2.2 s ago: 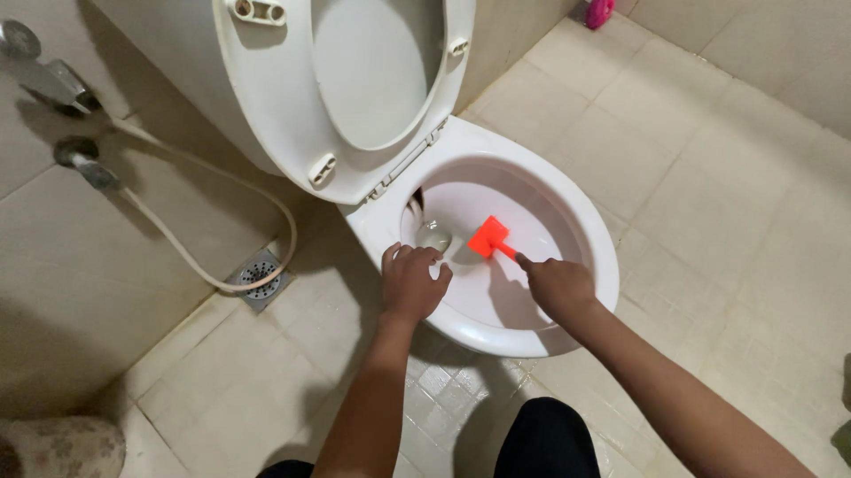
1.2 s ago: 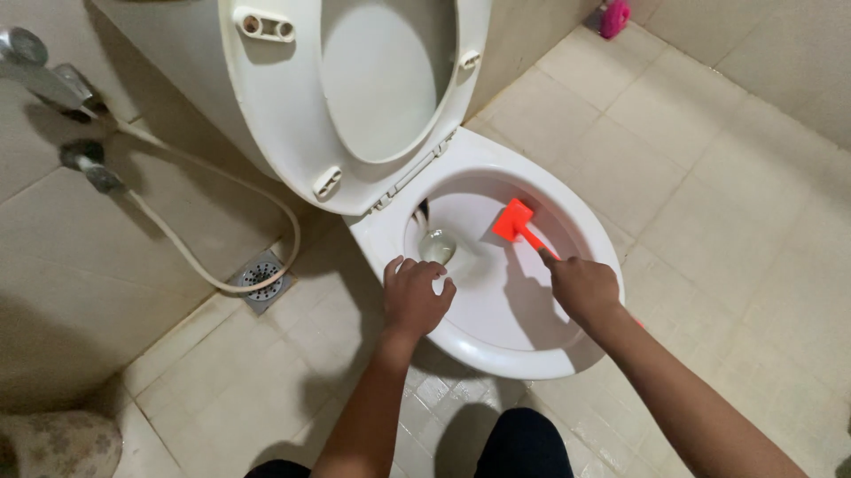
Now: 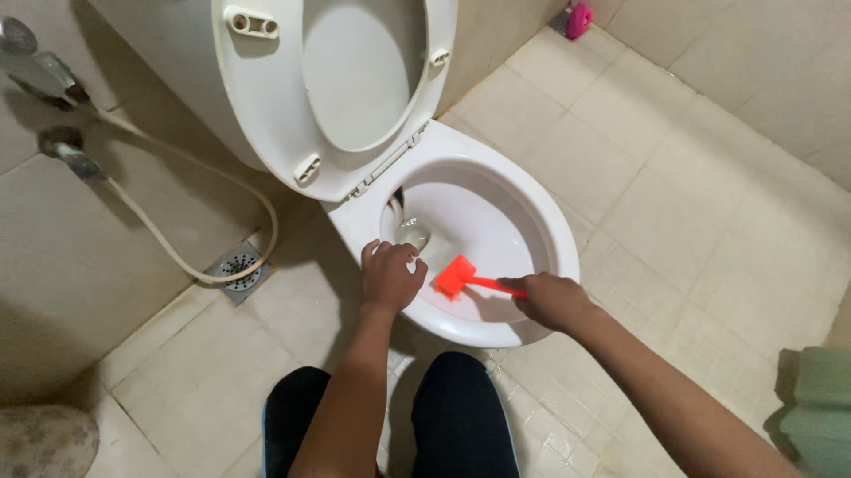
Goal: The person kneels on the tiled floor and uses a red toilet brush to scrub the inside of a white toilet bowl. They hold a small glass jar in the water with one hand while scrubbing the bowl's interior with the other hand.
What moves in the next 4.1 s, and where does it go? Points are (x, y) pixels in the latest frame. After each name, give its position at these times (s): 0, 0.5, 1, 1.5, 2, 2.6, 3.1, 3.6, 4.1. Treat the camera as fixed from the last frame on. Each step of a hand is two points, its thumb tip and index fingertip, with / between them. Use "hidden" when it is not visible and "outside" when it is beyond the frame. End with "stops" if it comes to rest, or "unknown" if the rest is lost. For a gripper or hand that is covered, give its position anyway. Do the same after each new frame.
red toilet brush: (489, 284) (475, 281) (476, 269) (481, 262) (489, 255) (534, 256) (529, 280) (515, 280) (500, 286)
right hand: (519, 301)/(501, 282) (503, 302)/(484, 281) (495, 289)/(480, 268) (509, 282)/(486, 264) (519, 270)/(497, 256) (562, 279)/(542, 258) (553, 299)/(539, 279) (538, 303)/(524, 281) (522, 314)/(511, 289)

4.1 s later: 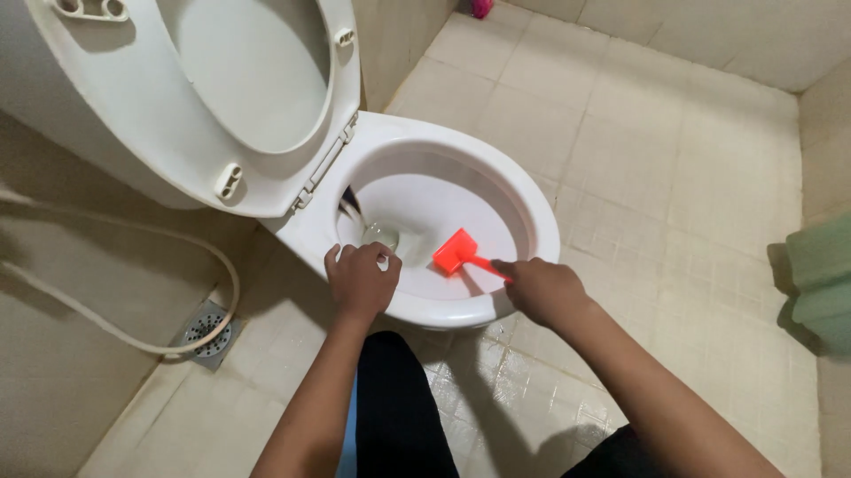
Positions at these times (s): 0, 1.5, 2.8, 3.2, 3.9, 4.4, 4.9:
red toilet brush: (484, 264) (434, 251) (432, 255) (413, 224) (414, 230) (415, 231) (442, 266)
right hand: (514, 284)/(496, 263) (454, 260)/(444, 252) (455, 259)/(439, 249) (426, 234)/(422, 221) (428, 243)/(420, 236) (423, 237)/(417, 226) (461, 273)/(452, 262)

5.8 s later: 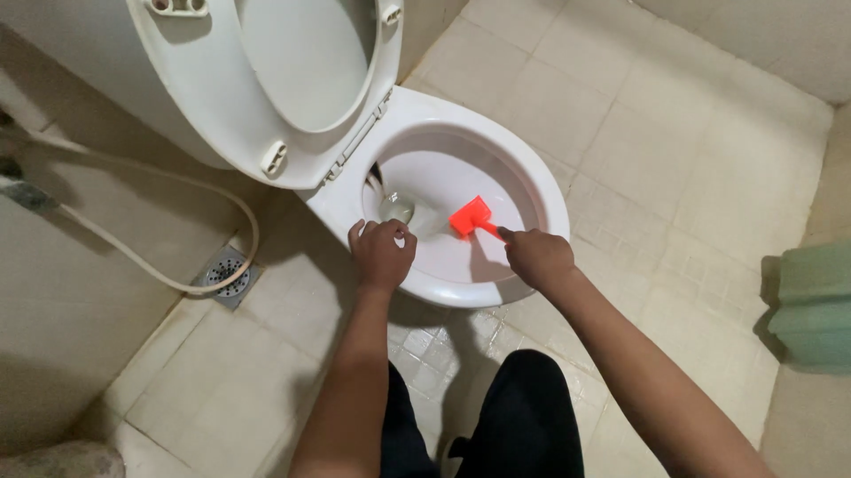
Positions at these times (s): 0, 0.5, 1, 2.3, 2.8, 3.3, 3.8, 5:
red toilet brush: (491, 228) (492, 235) (454, 230) (425, 214) (426, 218) stops
right hand: (510, 250)/(496, 234) (510, 262)/(499, 243) (468, 248)/(458, 233) (435, 220)/(430, 208) (438, 224)/(432, 213) stops

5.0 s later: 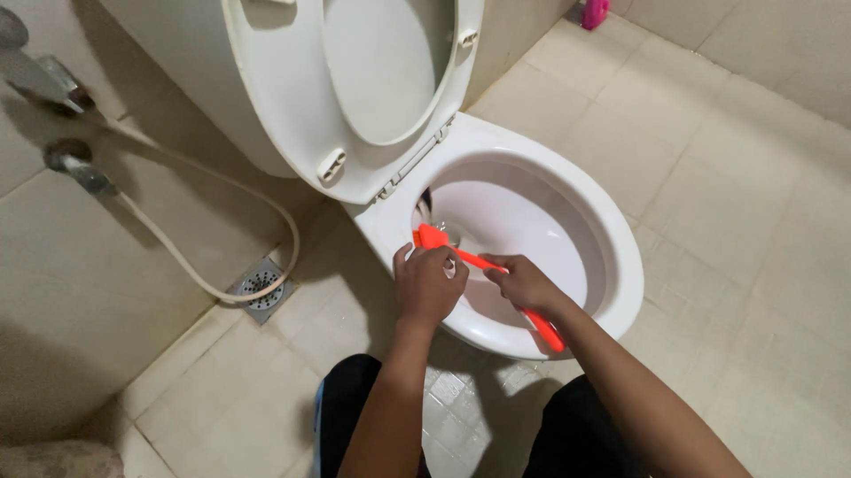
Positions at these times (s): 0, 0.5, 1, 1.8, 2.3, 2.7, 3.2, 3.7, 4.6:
red toilet brush: (479, 263) (476, 252) (496, 284) (518, 216) (537, 268) (525, 299) (544, 319) (545, 328) (568, 323)
right hand: (489, 272)/(482, 257) (483, 265)/(479, 246) (512, 300)/(503, 282) (545, 253)/(525, 222) (560, 299)/(549, 273) (550, 330)/(541, 303) (575, 353)/(563, 324) (586, 363)/(571, 335) (600, 359)/(585, 329)

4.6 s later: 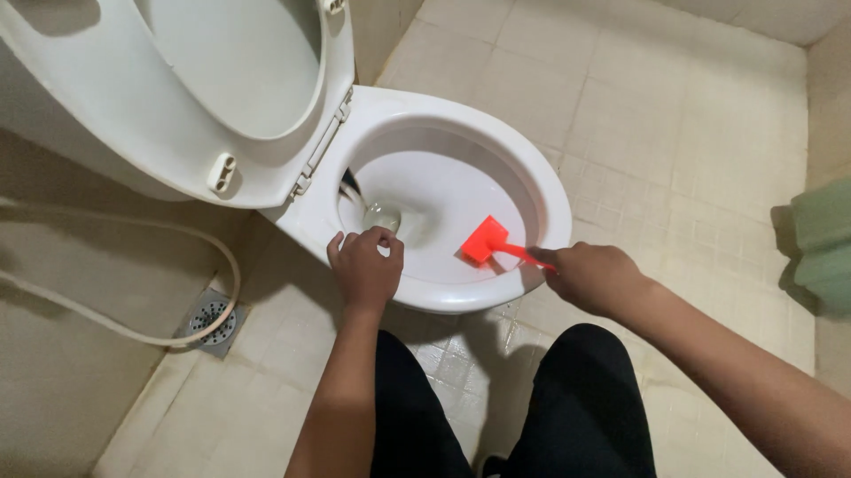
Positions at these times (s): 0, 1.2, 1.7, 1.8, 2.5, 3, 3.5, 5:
red toilet brush: (516, 251) (432, 236) (431, 236) (434, 228) (457, 242) (451, 242) (441, 245) (408, 210)
left hand: (392, 240)/(393, 243) (389, 244)/(390, 245) (389, 242)/(389, 243) (390, 241)/(390, 243) (395, 243)/(395, 245) (377, 247)/(368, 217) (378, 250)/(357, 214) (372, 256)/(362, 219)
right hand: (553, 275)/(534, 252) (466, 245)/(442, 233) (459, 243)/(438, 233) (463, 240)/(442, 229) (491, 253)/(468, 237) (476, 251)/(457, 238) (462, 248)/(440, 236) (421, 220)/(412, 205)

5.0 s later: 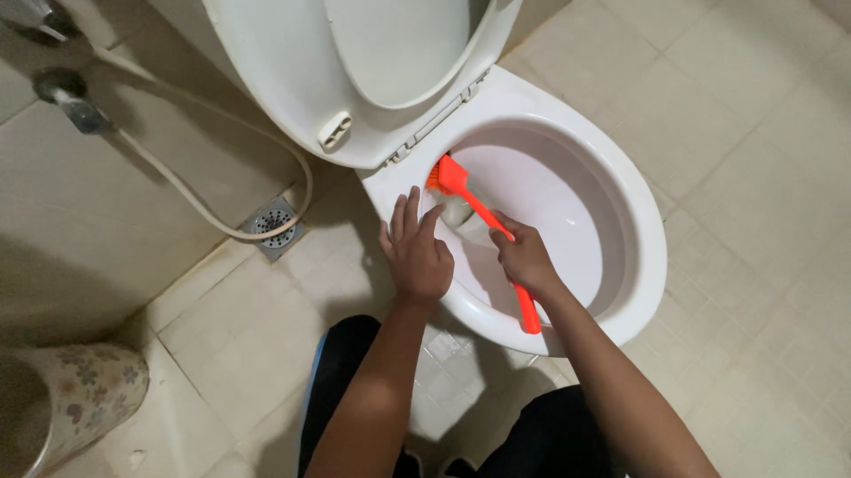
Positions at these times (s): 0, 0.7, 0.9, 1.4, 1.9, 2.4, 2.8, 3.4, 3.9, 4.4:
red toilet brush: (485, 215) (543, 203) (533, 225) (568, 263) (517, 282) (505, 269) (494, 258) (486, 218) (492, 210) (497, 259)
right hand: (492, 231)/(491, 211) (559, 245)/(552, 215) (557, 260)/(544, 230) (598, 295)/(584, 267) (546, 297)/(529, 273) (523, 280)/(507, 260) (513, 271)/(499, 248) (493, 236)/(488, 217) (499, 228)/(498, 213) (512, 276)/(504, 254)

